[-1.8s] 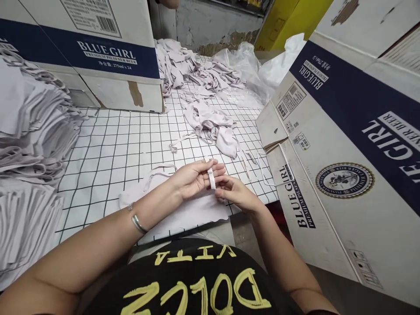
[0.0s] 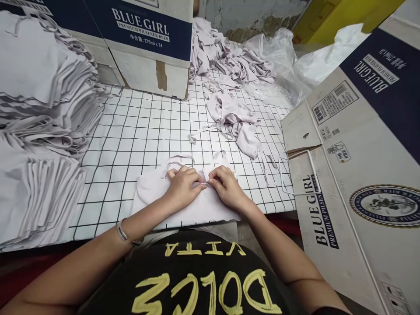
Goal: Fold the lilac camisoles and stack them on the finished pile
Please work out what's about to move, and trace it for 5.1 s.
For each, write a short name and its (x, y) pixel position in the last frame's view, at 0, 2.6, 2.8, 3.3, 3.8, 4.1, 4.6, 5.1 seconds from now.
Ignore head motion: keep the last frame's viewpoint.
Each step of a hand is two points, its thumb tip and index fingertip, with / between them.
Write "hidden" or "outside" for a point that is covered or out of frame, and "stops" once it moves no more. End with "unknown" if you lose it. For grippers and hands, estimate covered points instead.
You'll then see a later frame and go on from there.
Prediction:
lilac camisole: (194, 201) hidden hidden outside hidden hidden hidden hidden
lilac camisole: hidden hidden hidden hidden (236, 127) (233, 120) (231, 97) (194, 100)
left hand: (205, 185)/(202, 187) outside outside outside unknown
right hand: (211, 179)/(211, 182) outside outside/(6, 212) outside (215, 116)/(217, 109) (242, 101)/(241, 100) (235, 101)/(240, 91) (260, 117)/(256, 107)

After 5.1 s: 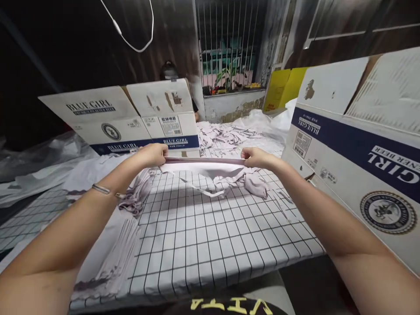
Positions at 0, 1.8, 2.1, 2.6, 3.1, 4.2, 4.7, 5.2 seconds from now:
lilac camisole: (205, 168) (217, 203) (218, 175) (215, 189) (211, 178) (207, 133) (252, 166) (251, 152)
right hand: (248, 167)/(243, 162) (241, 147)/(234, 158) (252, 140)/(252, 144) (248, 159)/(250, 160) (235, 160)/(236, 161) (247, 124)/(250, 130) (246, 141)/(252, 139) (252, 119)/(256, 117)

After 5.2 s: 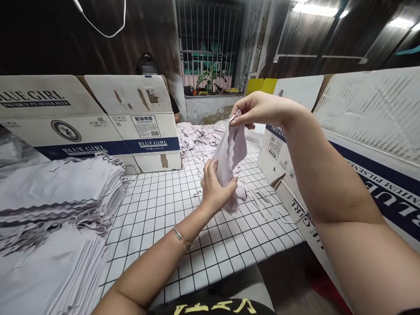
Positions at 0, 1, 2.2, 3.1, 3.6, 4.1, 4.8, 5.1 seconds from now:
lilac camisole: (230, 157) (204, 205) (198, 240) (193, 239) (198, 240) (200, 245) (196, 249) (196, 251)
right hand: (230, 125)/(235, 123) (239, 204)/(242, 206) (214, 273)/(202, 245) (187, 207)/(183, 202) (191, 208)/(191, 208) (190, 215)/(193, 216) (179, 232)/(186, 231) (182, 233)/(189, 232)

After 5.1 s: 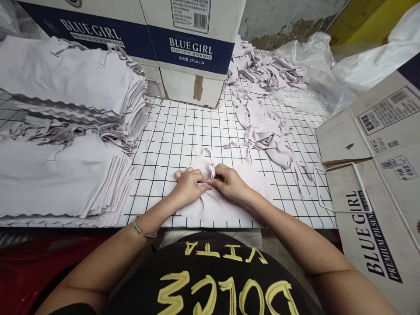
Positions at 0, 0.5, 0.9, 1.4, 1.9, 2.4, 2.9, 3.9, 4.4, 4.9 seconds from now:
lilac camisole: (222, 201) (220, 196) (211, 194) (215, 193) (217, 199) (219, 188) (222, 191) (227, 205) (223, 201) (220, 202)
left hand: (212, 185)/(206, 189) (204, 194)/(190, 190) (181, 193)/(178, 184) (205, 148)/(202, 149) (213, 150)/(217, 148) (256, 226)/(268, 200) (277, 203)/(277, 196) (264, 157)/(267, 164) (232, 191)/(228, 186) (228, 191)/(225, 187)
right hand: (210, 181)/(218, 183) (208, 168)/(213, 162) (220, 205)/(215, 188) (202, 220)/(194, 196) (243, 171)/(237, 169) (244, 137)/(248, 140) (274, 111)/(272, 110) (264, 204)/(260, 203) (250, 177)/(253, 175) (245, 180)/(249, 176)

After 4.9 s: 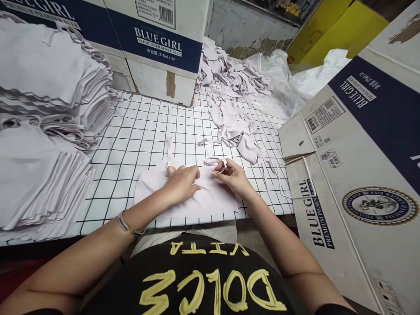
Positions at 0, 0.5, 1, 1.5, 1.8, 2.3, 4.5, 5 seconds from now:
lilac camisole: (192, 198) (192, 199) (191, 199) (194, 190) (194, 187) (192, 193) (4, 160) (4, 160)
left hand: (201, 186)/(198, 182) (206, 185)/(202, 184) (208, 182)/(203, 187) (195, 184)/(192, 168) (156, 194)/(147, 198) (155, 196)/(148, 184) unknown
right hand: (215, 174)/(220, 170) (217, 174)/(222, 171) (206, 180)/(210, 174) (216, 167)/(223, 171) (234, 193)/(242, 197) (231, 202)/(236, 207) (232, 110)/(228, 110) (203, 110)/(208, 107)

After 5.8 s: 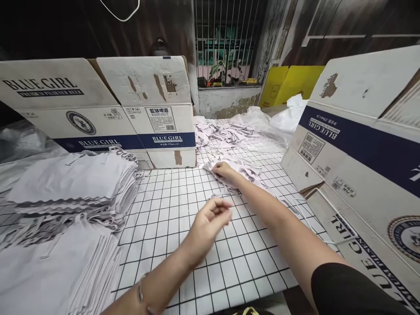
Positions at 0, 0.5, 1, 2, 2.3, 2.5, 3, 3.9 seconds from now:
lilac camisole: (226, 172) (232, 160) (230, 131) (226, 196) (229, 173) (201, 188) (186, 185) (206, 161)
left hand: (231, 211)/(232, 207) (242, 170)/(231, 160) (230, 155)/(224, 148) (224, 175)/(218, 171) (183, 185)/(185, 181) (168, 165)/(169, 162) (186, 153)/(185, 154) (162, 140)/(157, 141)
right hand: (212, 171)/(214, 172) (223, 131)/(228, 130) (247, 88)/(255, 79) (254, 141)/(255, 142) (264, 119)/(270, 122) (265, 134)/(263, 129) (206, 183)/(197, 177) (255, 147)/(255, 146)

